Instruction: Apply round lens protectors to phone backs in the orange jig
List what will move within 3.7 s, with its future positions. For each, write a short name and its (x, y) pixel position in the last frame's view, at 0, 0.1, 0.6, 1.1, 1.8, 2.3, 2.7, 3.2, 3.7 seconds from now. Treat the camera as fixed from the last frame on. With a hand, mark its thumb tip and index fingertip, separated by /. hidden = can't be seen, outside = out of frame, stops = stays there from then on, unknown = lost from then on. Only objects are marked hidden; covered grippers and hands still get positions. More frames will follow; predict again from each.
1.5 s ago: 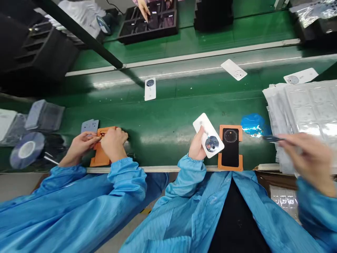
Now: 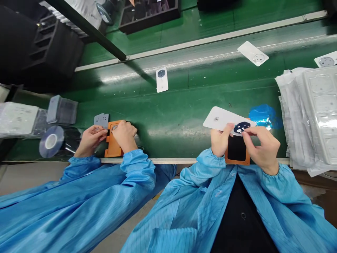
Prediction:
white phone back panel: (229, 122) (234, 124) (235, 127) (236, 128) (219, 116) (237, 138) stops
round blue peel-off film: (242, 127) (246, 125) hidden hidden (261, 114) stops
left hand: (232, 123)/(232, 124) (234, 126)/(237, 126) (236, 131)/(241, 127) (236, 133)/(242, 124) (213, 117)/(218, 115) (231, 142)/(240, 134) (230, 141)/(241, 136) (228, 139)/(236, 134) (226, 149)/(234, 138)
right hand: (246, 134)/(244, 134) (246, 130)/(244, 131) (247, 127)/(245, 129) (247, 127)/(244, 128) (265, 123)/(265, 123) (256, 137)/(252, 129) (249, 141)/(238, 133) (244, 141)/(237, 127) (248, 151)/(238, 137)

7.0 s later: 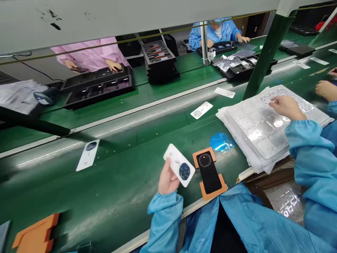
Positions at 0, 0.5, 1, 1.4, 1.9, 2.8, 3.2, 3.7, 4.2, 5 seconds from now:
white phone back panel: (179, 165) (178, 163) (165, 165) (158, 170) (162, 165) (186, 165) (188, 163) (173, 158) (194, 165) (208, 168)
round lens protector: (269, 100) (250, 121) (225, 149) (204, 160) (203, 159) (194, 163) (194, 163) (194, 163) hidden hidden
round blue peel-off film: (185, 171) (190, 165) (181, 167) (174, 172) (177, 167) hidden hidden (214, 141) (217, 142) (217, 142)
left hand: (168, 158)/(172, 155) (183, 165)/(182, 157) (178, 163)/(179, 162) (168, 165)/(168, 166) (171, 164)/(174, 164) (189, 168)/(197, 158) (192, 169)/(197, 157) (168, 165)/(176, 157) (194, 169)/(197, 159) (203, 170)/(207, 162)

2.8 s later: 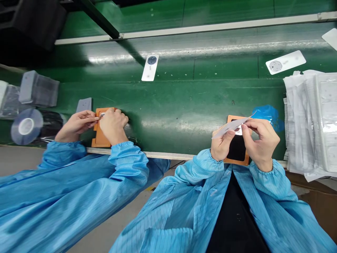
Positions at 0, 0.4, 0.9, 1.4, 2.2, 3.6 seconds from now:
white phone back panel: (232, 126) (235, 126) (214, 110) (235, 131) (241, 140) (279, 148)
left hand: (231, 131)/(240, 124) (234, 134)/(241, 123) (206, 114)/(213, 111) (231, 133)/(238, 125) (231, 137)/(239, 132) (257, 152)/(257, 149)
right hand: (244, 126)/(244, 127) (246, 126)/(244, 126) (268, 117)/(268, 120) (258, 134)/(255, 123) (249, 141)/(240, 131) (290, 146)/(281, 148)

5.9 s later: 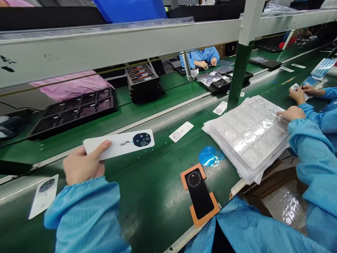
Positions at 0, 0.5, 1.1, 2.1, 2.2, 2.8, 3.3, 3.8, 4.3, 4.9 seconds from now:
white phone back panel: (119, 144) (157, 181) (141, 200) (149, 195) (150, 196) (172, 194) (178, 189) (180, 180) (181, 189) (197, 189)
round lens protector: (276, 114) (272, 108) (191, 178) (183, 185) (182, 186) (183, 185) (183, 185) (183, 185) hidden hidden
round blue peel-off film: (142, 140) (165, 180) (156, 196) (166, 196) (168, 197) (184, 177) (189, 174) (192, 171) (204, 160) (205, 158)
left hand: (111, 145)/(105, 144) (149, 187)/(148, 176) (149, 199)/(147, 192) (160, 190)/(161, 188) (164, 189)/(163, 187) (180, 189)/(187, 182) (183, 189)/(188, 180) (180, 183)/(186, 179) (183, 191)/(183, 183) (191, 192)/(197, 185)
right hand: (276, 108)/(287, 113) (268, 102)/(272, 104) (199, 179)/(195, 178) (195, 190)/(188, 192) (193, 194)/(186, 195) (188, 184)/(187, 184) (190, 181)/(186, 182) (198, 169)/(197, 173) (211, 163)/(211, 163) (208, 182)/(196, 184)

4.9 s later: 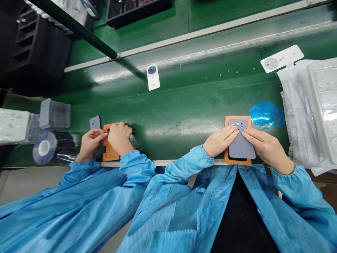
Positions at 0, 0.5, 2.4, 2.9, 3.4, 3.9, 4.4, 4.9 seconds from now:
white phone back panel: (241, 139) (238, 140) (259, 56) stops
white phone back panel: (153, 77) (153, 77) hidden hidden (178, 68) (203, 122) (196, 121) (198, 121)
round lens protector: hidden hidden hidden outside outside (256, 133) (238, 129) (237, 128)
round blue peel-off film: (152, 70) (152, 70) hidden hidden (193, 72) (210, 124) (204, 122) (206, 125)
right hand: (253, 140)/(240, 134) (248, 143)/(238, 129) outside outside outside (260, 132)/(263, 124) (241, 127)/(243, 130) (240, 129)/(240, 127)

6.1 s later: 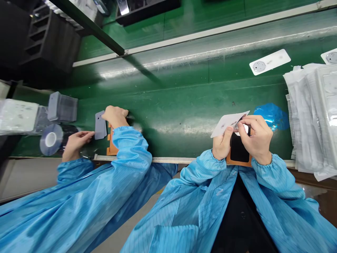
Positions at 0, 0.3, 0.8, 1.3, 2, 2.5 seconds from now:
white phone back panel: (230, 124) (237, 123) (238, 127) (220, 112) (244, 141) (243, 141)
left hand: (230, 127)/(237, 124) (236, 132)/(240, 120) (241, 133)/(245, 121) (217, 114)/(220, 110) (238, 142)/(245, 138) (233, 137)/(240, 132)
right hand: (241, 123)/(239, 125) (242, 123)/(240, 124) (244, 121)/(242, 123) (269, 116)/(272, 120) (256, 144)/(243, 138) (251, 141)/(241, 131)

